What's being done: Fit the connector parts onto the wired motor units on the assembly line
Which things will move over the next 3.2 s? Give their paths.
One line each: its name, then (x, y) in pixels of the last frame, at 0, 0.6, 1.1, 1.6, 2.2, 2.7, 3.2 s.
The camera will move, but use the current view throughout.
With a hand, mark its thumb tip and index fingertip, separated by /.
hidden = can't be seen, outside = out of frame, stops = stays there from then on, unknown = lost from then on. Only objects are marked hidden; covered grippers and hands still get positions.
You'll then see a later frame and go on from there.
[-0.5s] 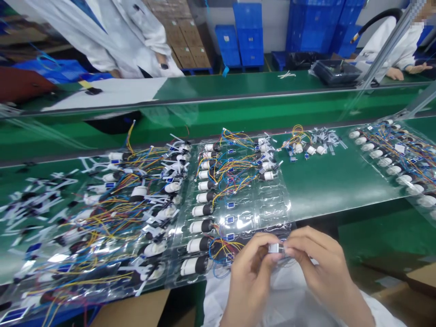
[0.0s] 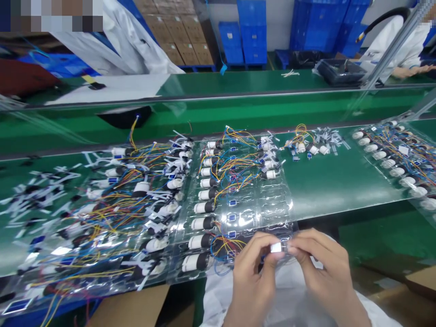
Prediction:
white motor unit with colored wires and blue display: (279, 248) (282, 248) (284, 253) (283, 252) (292, 273) (305, 238) (268, 185)
left hand: (277, 247)/(283, 249) (277, 246)/(286, 249) (273, 254)/(289, 252) (281, 251)/(283, 255) (274, 277)/(299, 281) (261, 266)/(267, 280) (237, 173)/(229, 177)
right hand: (295, 245)/(286, 251) (296, 245)/(286, 254) (296, 247)/(287, 260) (301, 250)/(288, 259) (303, 271)/(301, 292) (320, 226)/(317, 240) (279, 167)/(282, 172)

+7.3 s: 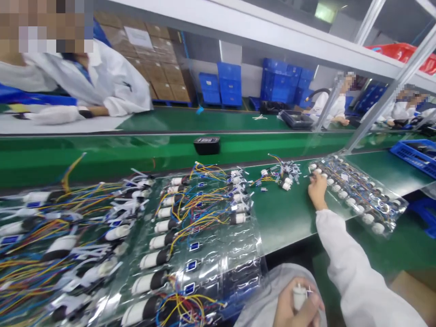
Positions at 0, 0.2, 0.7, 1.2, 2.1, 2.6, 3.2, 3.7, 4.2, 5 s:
white motor unit with colored wires and blue display: (300, 298) (291, 307) (256, 305) (244, 319) (245, 312) (246, 316) (252, 321) outside (252, 325) (249, 307)
small black connector with white strips: (313, 179) (314, 196) (290, 255) (253, 294) (251, 296) (249, 302) hidden hidden (274, 297) hidden
left hand: (316, 293)/(313, 294) (311, 303)/(308, 302) (278, 293)/(271, 305) (261, 299)/(258, 321) (252, 309)/(258, 318) (251, 309)/(251, 326) outside (249, 326)/(258, 325) (249, 317)/(259, 295) (238, 307)/(234, 297)
right hand: (308, 174)/(311, 171) (314, 197)/(314, 190) (291, 255)/(285, 255) (263, 295)/(250, 294) (254, 298)/(249, 303) (250, 304)/(249, 312) (254, 302)/(253, 319) (265, 315)/outside (269, 312)/(268, 290) (259, 297)/(255, 289)

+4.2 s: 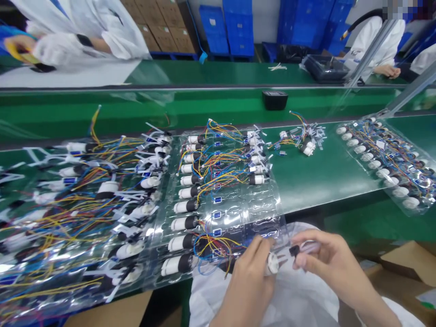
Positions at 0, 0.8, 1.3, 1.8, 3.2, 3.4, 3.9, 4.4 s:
white motor unit with colored wires and blue display: (272, 264) (276, 255) (272, 249) (273, 250) (265, 253) (266, 253) (274, 260) (276, 251)
left hand: (269, 258)/(278, 244) (262, 254)/(257, 245) (259, 249)/(266, 245) (259, 252)/(266, 248) (259, 254)/(266, 258) (257, 258)/(267, 256) (260, 268)/(274, 269) (253, 257)/(272, 244)
right hand: (292, 262)/(289, 244) (285, 252)/(280, 245) (274, 252)/(270, 252) (274, 253)/(267, 252) (279, 243)/(264, 261) (282, 246)/(263, 262) (278, 253)/(276, 273) (286, 238)/(274, 254)

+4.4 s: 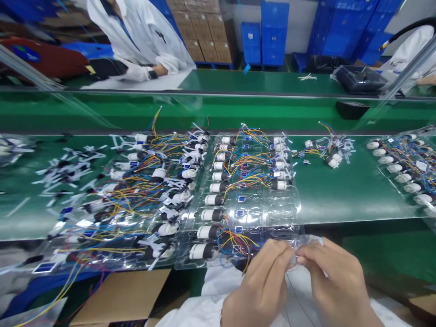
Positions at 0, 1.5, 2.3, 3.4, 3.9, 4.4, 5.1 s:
white motor unit with colored wires and blue display: (294, 261) (307, 266) (282, 197) stops
white motor unit with colored wires and blue display: hidden hidden hidden hidden hidden (343, 245) (296, 246)
left hand: (273, 262)/(293, 252) (253, 294)/(260, 312) (239, 184)/(237, 176) unknown
right hand: (309, 250)/(296, 263) (312, 275)/(311, 279) (287, 196)/(285, 196) unknown

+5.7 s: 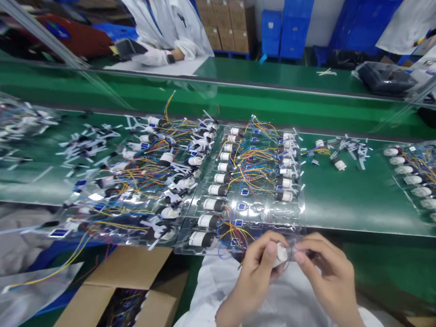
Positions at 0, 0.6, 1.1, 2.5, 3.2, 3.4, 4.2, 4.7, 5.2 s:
white motor unit with colored wires and blue display: (280, 254) (284, 264) (288, 266) (284, 262) (320, 257) (314, 263) (300, 272) (303, 275) (297, 268)
small black connector with white strips: (294, 252) (291, 260) (292, 264) (306, 247) hidden hidden hidden hidden hidden
left hand: (276, 239)/(288, 253) (279, 243)/(286, 263) (284, 257)/(288, 270) (277, 251)/(279, 251) (284, 258)/(275, 246) (271, 254)/(269, 245) (289, 267)/(296, 266) (284, 269)/(300, 274) (279, 265)/(302, 269)
right hand: (297, 254)/(294, 253) (294, 259)/(289, 267) (299, 261)/(290, 275) (318, 245)/(312, 225) (346, 256)/(337, 251) (317, 265)/(312, 255) (296, 272)/(295, 276) (301, 272)/(298, 282) (304, 266)/(294, 274)

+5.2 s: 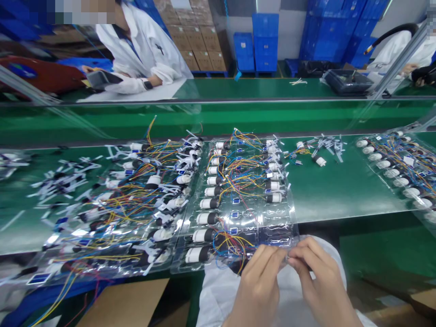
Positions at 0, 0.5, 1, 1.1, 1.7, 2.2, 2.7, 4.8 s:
white motor unit with colored wires and blue display: (290, 259) (281, 256) (281, 262) (281, 265) (283, 276) (293, 240) (273, 213) (270, 215)
left hand: (273, 259)/(293, 258) (276, 258)/(281, 260) (277, 262)/(285, 265) (273, 264)/(285, 265) (283, 280)/(289, 273) (250, 282)/(253, 287) (229, 206)/(231, 198) (303, 261)/(317, 264)
right hand: (296, 256)/(287, 265) (290, 258)/(287, 266) (300, 257)/(288, 268) (300, 259)/(287, 272) (289, 277)/(294, 286) (314, 213)/(313, 224) (291, 200)/(287, 195) (328, 141)/(323, 152)

